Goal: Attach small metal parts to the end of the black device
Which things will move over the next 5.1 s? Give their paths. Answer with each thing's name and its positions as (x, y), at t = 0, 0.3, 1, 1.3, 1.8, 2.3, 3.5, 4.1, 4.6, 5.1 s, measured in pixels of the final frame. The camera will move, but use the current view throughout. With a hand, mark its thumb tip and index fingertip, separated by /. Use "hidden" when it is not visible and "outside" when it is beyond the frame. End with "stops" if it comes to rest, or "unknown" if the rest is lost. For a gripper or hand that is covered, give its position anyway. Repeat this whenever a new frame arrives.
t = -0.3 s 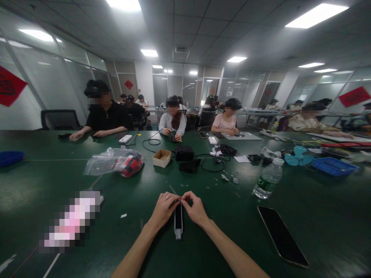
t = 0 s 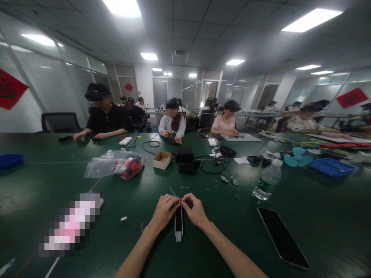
left hand: (180, 204)/(181, 202) (179, 204)/(179, 202) (169, 204)/(171, 204) (170, 204)/(172, 204) (171, 204)/(173, 205) (172, 203)/(173, 204) (172, 205)/(173, 204) (173, 205)/(174, 204) stops
right hand: (183, 202)/(183, 203) (183, 202)/(182, 202) (187, 203)/(185, 202) (186, 204)/(184, 203) (186, 204)/(183, 204) (186, 204)/(183, 204) (186, 203)/(184, 204) (186, 203)/(184, 204) (185, 204)/(184, 203) (210, 189)/(208, 188)

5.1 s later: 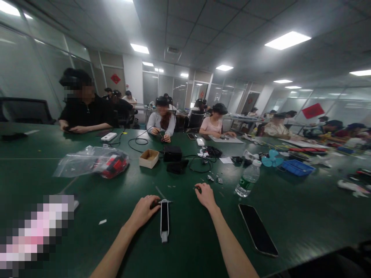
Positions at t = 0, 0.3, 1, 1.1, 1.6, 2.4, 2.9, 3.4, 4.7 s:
small metal part: (195, 188) (194, 187) (176, 190) (169, 196) (165, 200) hidden hidden hidden hidden
right hand: (197, 188)/(195, 187) (195, 188)/(194, 187) (178, 192)/(176, 194) (170, 196)/(169, 198) (166, 200)/(164, 202) (167, 197)/(168, 200) (171, 201)/(170, 203) stops

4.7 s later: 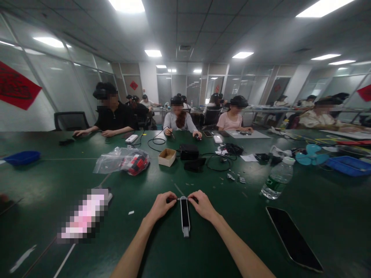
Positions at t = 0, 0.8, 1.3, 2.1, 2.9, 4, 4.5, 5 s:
right hand: (189, 197)/(187, 199) (189, 197)/(187, 199) (189, 197)/(187, 199) (189, 197)/(187, 199) (189, 197)/(188, 195) (214, 185)/(213, 185) (214, 187)/(214, 184) (207, 189)/(208, 189)

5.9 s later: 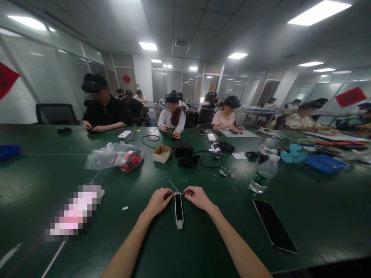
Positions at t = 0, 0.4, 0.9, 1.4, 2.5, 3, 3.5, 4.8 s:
right hand: (186, 196)/(183, 194) (185, 195)/(182, 193) (185, 195)/(182, 192) (183, 195)/(181, 191) (207, 180)/(205, 176) (234, 171)/(232, 170) (229, 171)/(231, 170) (185, 195)/(182, 193)

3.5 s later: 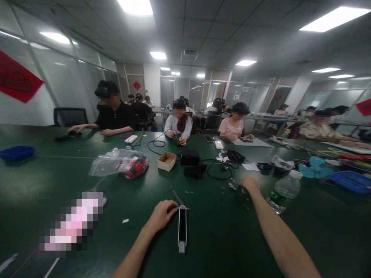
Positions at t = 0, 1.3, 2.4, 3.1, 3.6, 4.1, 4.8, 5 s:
right hand: (240, 184)/(242, 184) (191, 211)/(188, 209) (190, 212)/(188, 210) stops

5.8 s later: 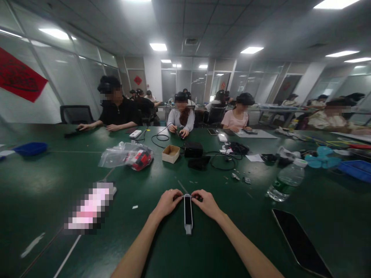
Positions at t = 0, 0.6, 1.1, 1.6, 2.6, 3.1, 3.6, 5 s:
small metal part: hidden hidden hidden hidden (237, 174) (243, 173) (201, 185) (194, 196)
right hand: (193, 199)/(191, 197) (193, 199)/(191, 197) (198, 197)/(196, 191) (243, 174)/(242, 173) (239, 175)/(238, 174) (244, 173)/(244, 173) (202, 185)/(200, 187) (198, 196)/(193, 197)

